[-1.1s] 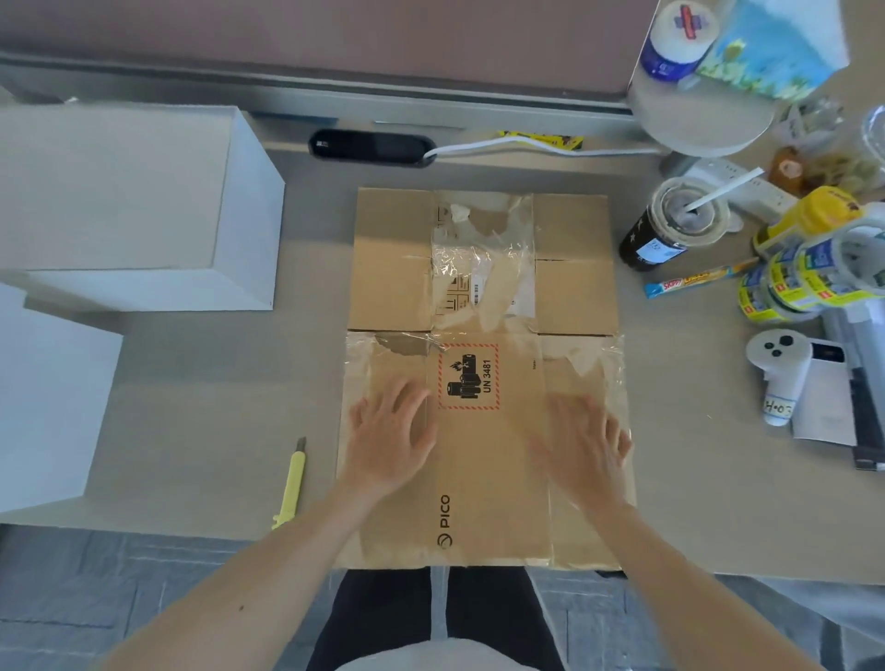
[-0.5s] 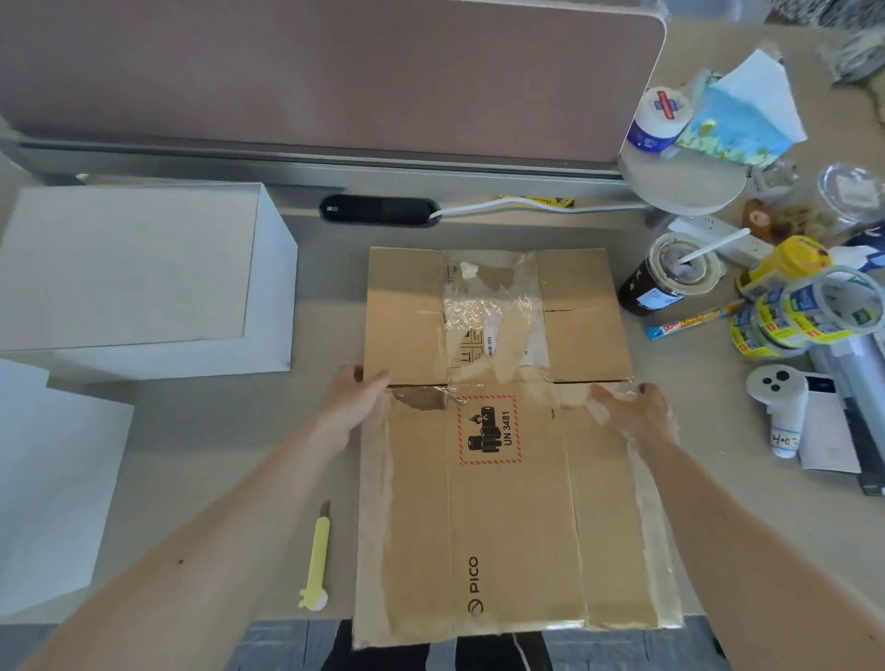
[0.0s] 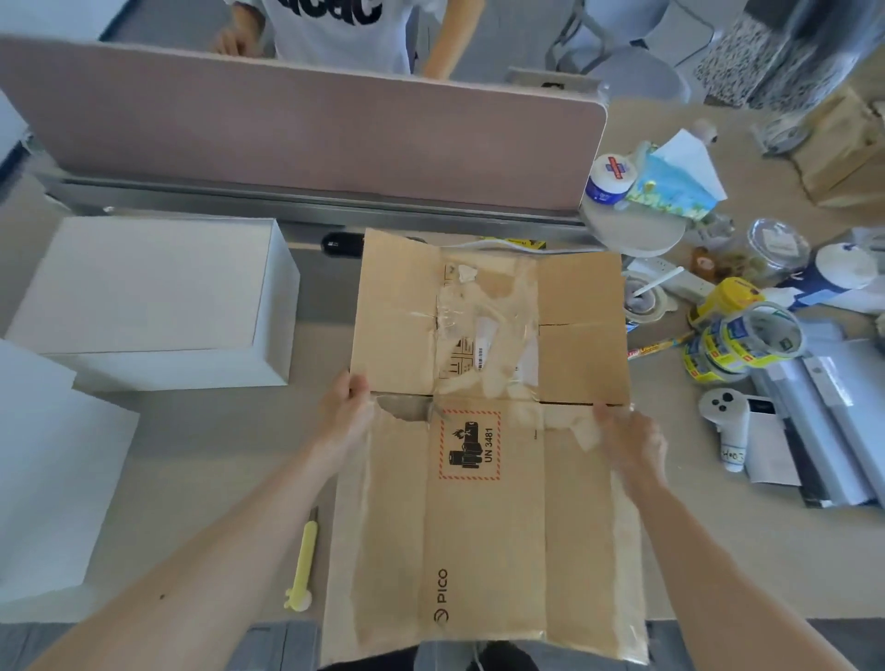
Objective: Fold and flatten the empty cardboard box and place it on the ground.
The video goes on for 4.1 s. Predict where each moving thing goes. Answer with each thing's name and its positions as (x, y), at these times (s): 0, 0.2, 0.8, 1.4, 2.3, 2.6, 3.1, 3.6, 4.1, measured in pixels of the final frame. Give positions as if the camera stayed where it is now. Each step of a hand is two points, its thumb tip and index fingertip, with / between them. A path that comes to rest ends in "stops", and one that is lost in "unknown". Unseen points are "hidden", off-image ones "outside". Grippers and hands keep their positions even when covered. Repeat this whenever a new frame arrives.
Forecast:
flattened brown cardboard box: (487, 440) (497, 438) outside hidden hidden hidden outside outside outside
left hand: (359, 378)/(363, 396) (341, 387)/(343, 411) unknown
right hand: (601, 402)/(603, 420) (618, 386)/(617, 404) (466, 417)/(469, 439) unknown

